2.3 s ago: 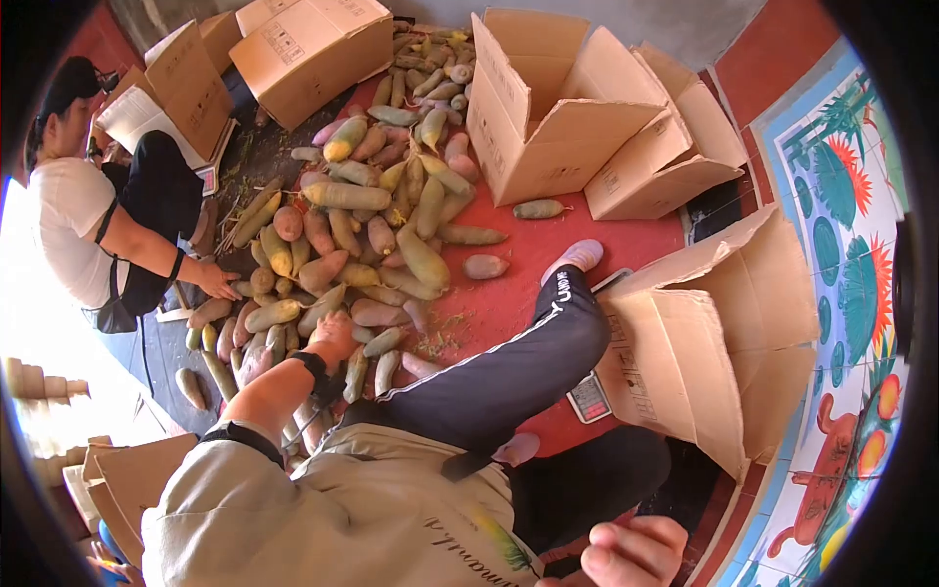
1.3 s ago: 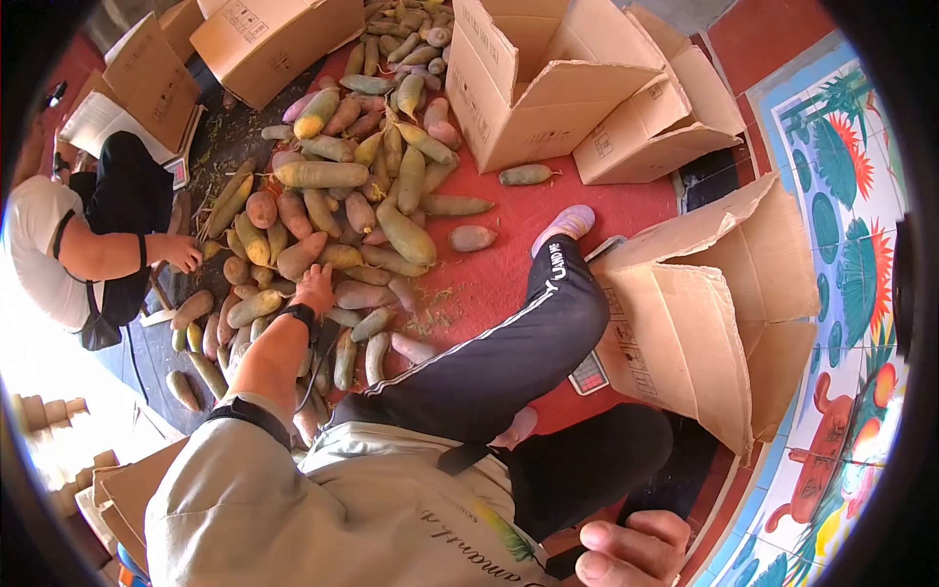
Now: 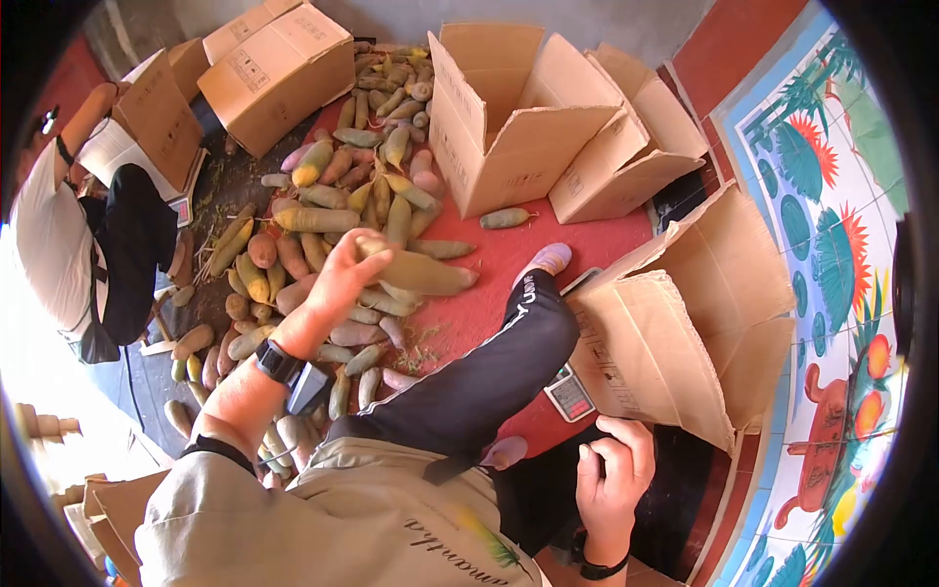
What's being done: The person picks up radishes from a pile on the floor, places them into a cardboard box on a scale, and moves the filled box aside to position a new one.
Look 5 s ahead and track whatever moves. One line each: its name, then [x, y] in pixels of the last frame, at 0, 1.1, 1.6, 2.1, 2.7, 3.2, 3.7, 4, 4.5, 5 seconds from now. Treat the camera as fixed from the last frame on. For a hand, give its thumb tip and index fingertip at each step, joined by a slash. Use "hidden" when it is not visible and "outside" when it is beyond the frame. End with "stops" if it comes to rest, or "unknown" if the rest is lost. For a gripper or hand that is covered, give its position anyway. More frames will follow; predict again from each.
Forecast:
long olive-green radish: [417, 271] [737, 396] hidden hidden hidden hidden hidden hidden hidden hidden
plump yellow-green radish: [249, 342] [249, 342] [249, 342] [249, 342] [296, 321] [413, 271] [578, 435] [597, 396] [766, 358] [729, 376]
left hand: [385, 250]/[383, 240] [364, 353]/[358, 352] [354, 371]/[349, 361] [296, 335]/[295, 322] [285, 315]/[283, 316] [429, 262]/[442, 272] [616, 380]/[566, 429] [541, 279]/[566, 324] [409, 337]/[410, 336] [359, 381]/[359, 377]
right hand: [581, 450]/[599, 441] [739, 390]/[758, 383] [742, 384]/[741, 380] [733, 380]/[735, 375] [722, 389]/[724, 383] [692, 402]/[703, 386] [544, 449]/[606, 380] [609, 445]/[646, 393] [764, 395]/[784, 391] [734, 374]/[740, 366]

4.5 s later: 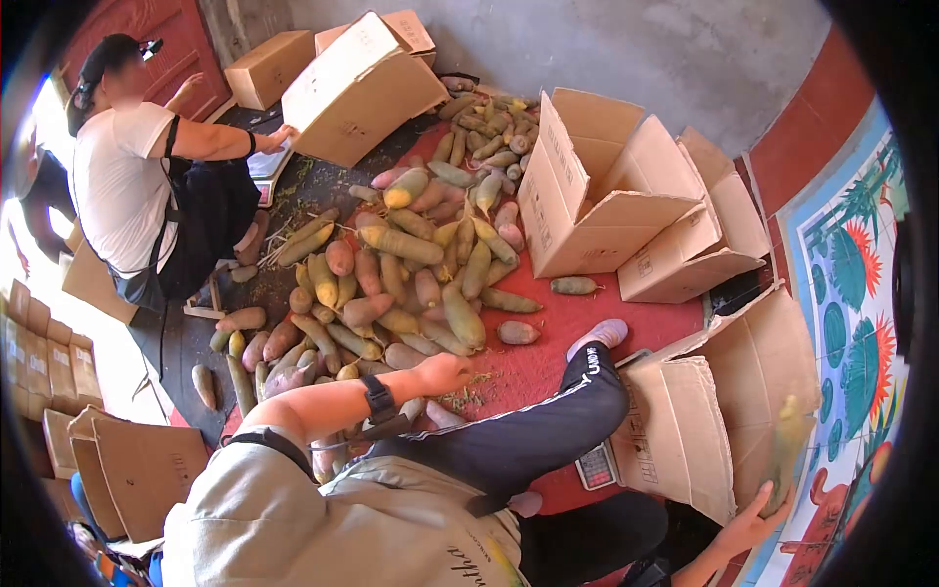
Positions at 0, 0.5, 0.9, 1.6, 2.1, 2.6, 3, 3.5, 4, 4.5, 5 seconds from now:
plump yellow-green radish: [784, 452] [748, 466] hidden hidden hidden hidden hidden hidden hidden hidden hidden
short pale green radish: [417, 385] [417, 385] [417, 385] [420, 386] [450, 371] [593, 459] [665, 472] [739, 457] [734, 464] [735, 464] hidden
left hand: [472, 378]/[473, 377] [402, 405]/[403, 401] [401, 414]/[410, 400] [407, 399]/[397, 386] [445, 385]/[440, 387] [554, 471]/[571, 458] [568, 460]/[585, 457] [463, 380]/[461, 384] [445, 384]/[443, 387] [445, 385]/[439, 389] [356, 409]/[353, 408]
right hand: [775, 486]/[792, 485] [752, 465]/[759, 460] [754, 468]/[752, 469] [747, 472]/[745, 474] [744, 472]/[749, 467] [607, 492]/[644, 454] [674, 507]/[711, 483] [745, 477]/[761, 470] [743, 478]/[751, 467] stops

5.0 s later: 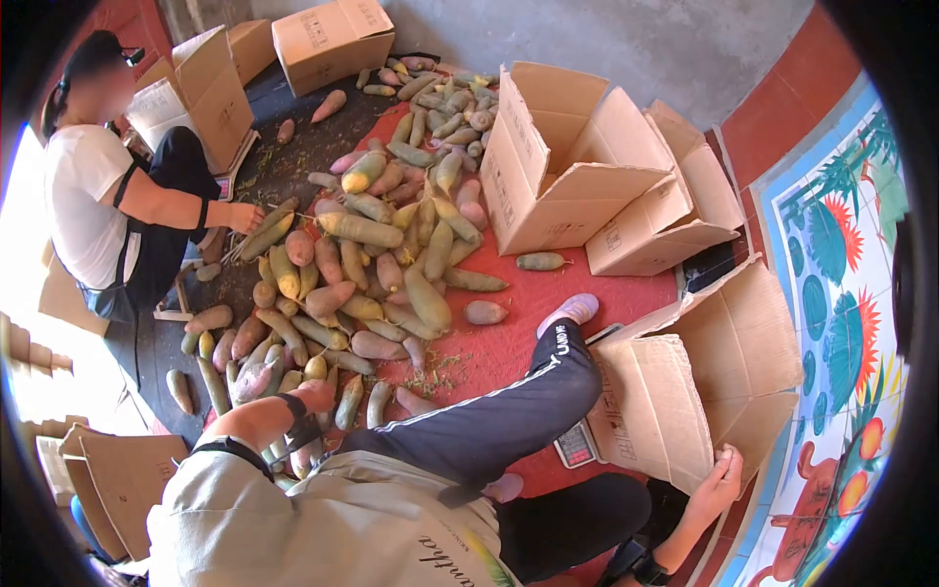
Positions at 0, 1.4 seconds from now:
left hand: [327, 401]/[324, 401] [298, 389]/[297, 372]

